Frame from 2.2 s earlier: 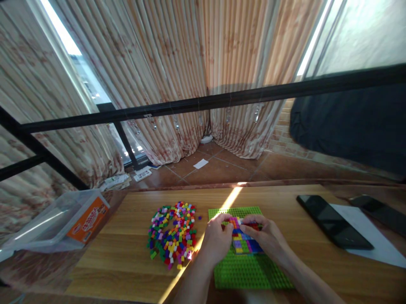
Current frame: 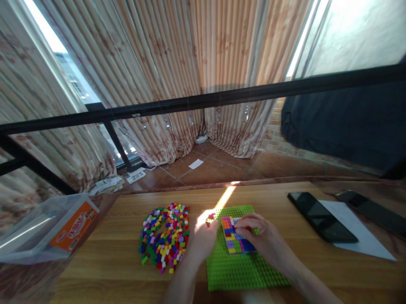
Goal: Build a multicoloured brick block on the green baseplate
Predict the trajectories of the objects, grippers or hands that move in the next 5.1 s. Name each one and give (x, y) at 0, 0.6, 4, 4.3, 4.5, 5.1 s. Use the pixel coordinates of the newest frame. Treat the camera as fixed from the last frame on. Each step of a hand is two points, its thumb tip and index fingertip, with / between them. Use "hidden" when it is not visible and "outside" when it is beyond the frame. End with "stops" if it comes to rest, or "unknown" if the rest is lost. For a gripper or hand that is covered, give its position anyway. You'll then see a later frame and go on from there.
green baseplate with multicoloured brick block: (240, 242) (240, 242) (241, 226) stops
small purple brick: (210, 220) (224, 222) hidden hidden hidden hidden
left hand: (215, 221)/(218, 215) (223, 225)/(228, 221) (189, 235)/(187, 222) (167, 240)/(166, 223) (162, 265)/(149, 232) (172, 253)/(153, 226)
right hand: (237, 228)/(235, 233) (236, 228)/(237, 226) (247, 238)/(254, 217) unknown

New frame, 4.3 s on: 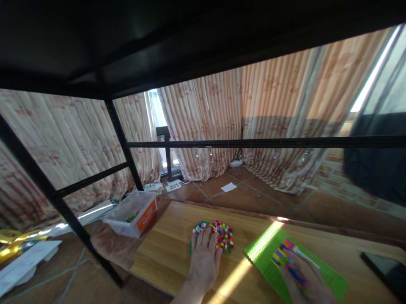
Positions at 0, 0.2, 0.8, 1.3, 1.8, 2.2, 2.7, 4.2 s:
green baseplate with multicoloured brick block: (292, 267) (293, 265) (293, 265) (293, 265) (293, 265) (294, 267) (292, 272) (295, 275)
pile of loose multicoloured bricks: (213, 240) (211, 245) (209, 246) (208, 252) (204, 248) (207, 247) stops
small dark blue brick: hidden hidden hidden hidden hidden (311, 248) (316, 248) (308, 264)
left hand: (217, 250)/(216, 234) (211, 272)/(201, 237) (218, 265)/(204, 234) (194, 247)/(190, 235) (193, 245)/(189, 236) (264, 260)/(258, 241) (304, 292)/(280, 242) (275, 282)/(284, 241)

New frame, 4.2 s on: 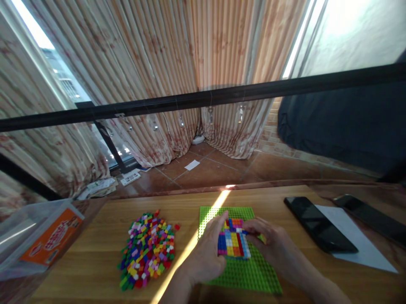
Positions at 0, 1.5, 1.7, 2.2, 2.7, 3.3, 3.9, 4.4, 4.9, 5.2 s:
small red brick: (177, 227) (177, 227) (177, 227) (177, 228) (177, 228) (219, 227) (236, 235) (241, 235) stops
left hand: (217, 262)/(225, 215) (226, 268)/(242, 238) (230, 271)/(241, 238) (182, 230)/(187, 218) (176, 230)/(180, 229) (217, 231)/(221, 234) (232, 234)/(234, 246) (232, 242)/(239, 240) (237, 243)/(243, 241) (238, 243)/(243, 242)
right hand: (248, 234)/(242, 235) (241, 232)/(240, 225) (242, 232)/(242, 223) (248, 216)/(249, 213) (246, 211)/(248, 211) (235, 232)/(229, 227) (243, 242)/(238, 244) (248, 239)/(243, 239) (244, 238)/(244, 240) (245, 236)/(246, 238)

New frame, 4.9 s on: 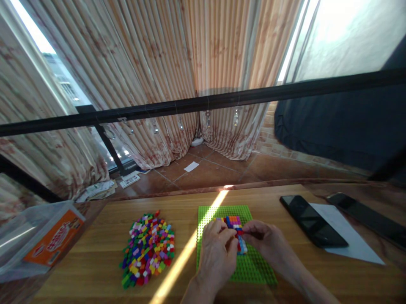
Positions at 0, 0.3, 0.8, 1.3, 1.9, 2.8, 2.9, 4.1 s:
left hand: (234, 240)/(240, 238) (235, 240)/(241, 239) (235, 239)/(241, 242) (235, 242)/(239, 242) (171, 224)/(174, 218) (168, 229)/(171, 232) (169, 230)/(172, 232) (235, 230)/(241, 236)
right hand: (241, 235)/(241, 237) (243, 233)/(244, 235) (237, 227)/(239, 231) (238, 229)/(239, 232) (244, 223)/(244, 228) (241, 222)/(241, 227) stops

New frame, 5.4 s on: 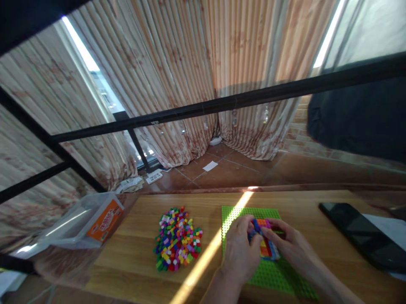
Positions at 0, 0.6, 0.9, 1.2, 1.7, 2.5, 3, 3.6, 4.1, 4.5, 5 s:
small lime green brick: hidden hidden hidden (193, 219) (236, 226) (180, 208) (198, 221) (264, 235) (262, 233) hidden hidden
small red brick: hidden hidden hidden hidden hidden hidden (216, 245) (289, 228) hidden hidden hidden
left hand: (254, 236)/(252, 219) (187, 224)/(187, 222) (189, 226)/(190, 224) (193, 223)/(194, 222) (243, 230)/(242, 230) (183, 210)/(182, 204) (197, 220)/(199, 219) (263, 236)/(269, 242) (261, 235)/(264, 237) (257, 235)/(257, 225) (213, 220)/(216, 213)
right hand: (261, 226)/(259, 223) (264, 224)/(264, 223) (263, 224)/(263, 223) (267, 221)/(266, 218) (242, 228)/(237, 227) (219, 250)/(213, 257) (210, 243)/(205, 235) (287, 227)/(284, 225) (269, 227)/(265, 226) (262, 228)/(261, 225) (272, 224)/(270, 224)

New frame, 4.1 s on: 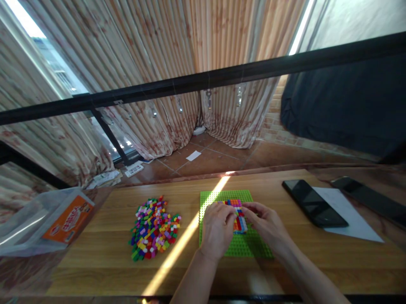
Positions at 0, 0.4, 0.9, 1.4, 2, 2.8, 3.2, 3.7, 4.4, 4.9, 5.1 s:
left hand: (234, 214)/(237, 216) (231, 215)/(232, 206) (191, 206)/(194, 198) (141, 233)/(149, 228) (150, 238)/(155, 231) (175, 218)/(179, 217) (221, 215)/(228, 210) (231, 218)/(233, 211) (226, 217)/(227, 200) stops

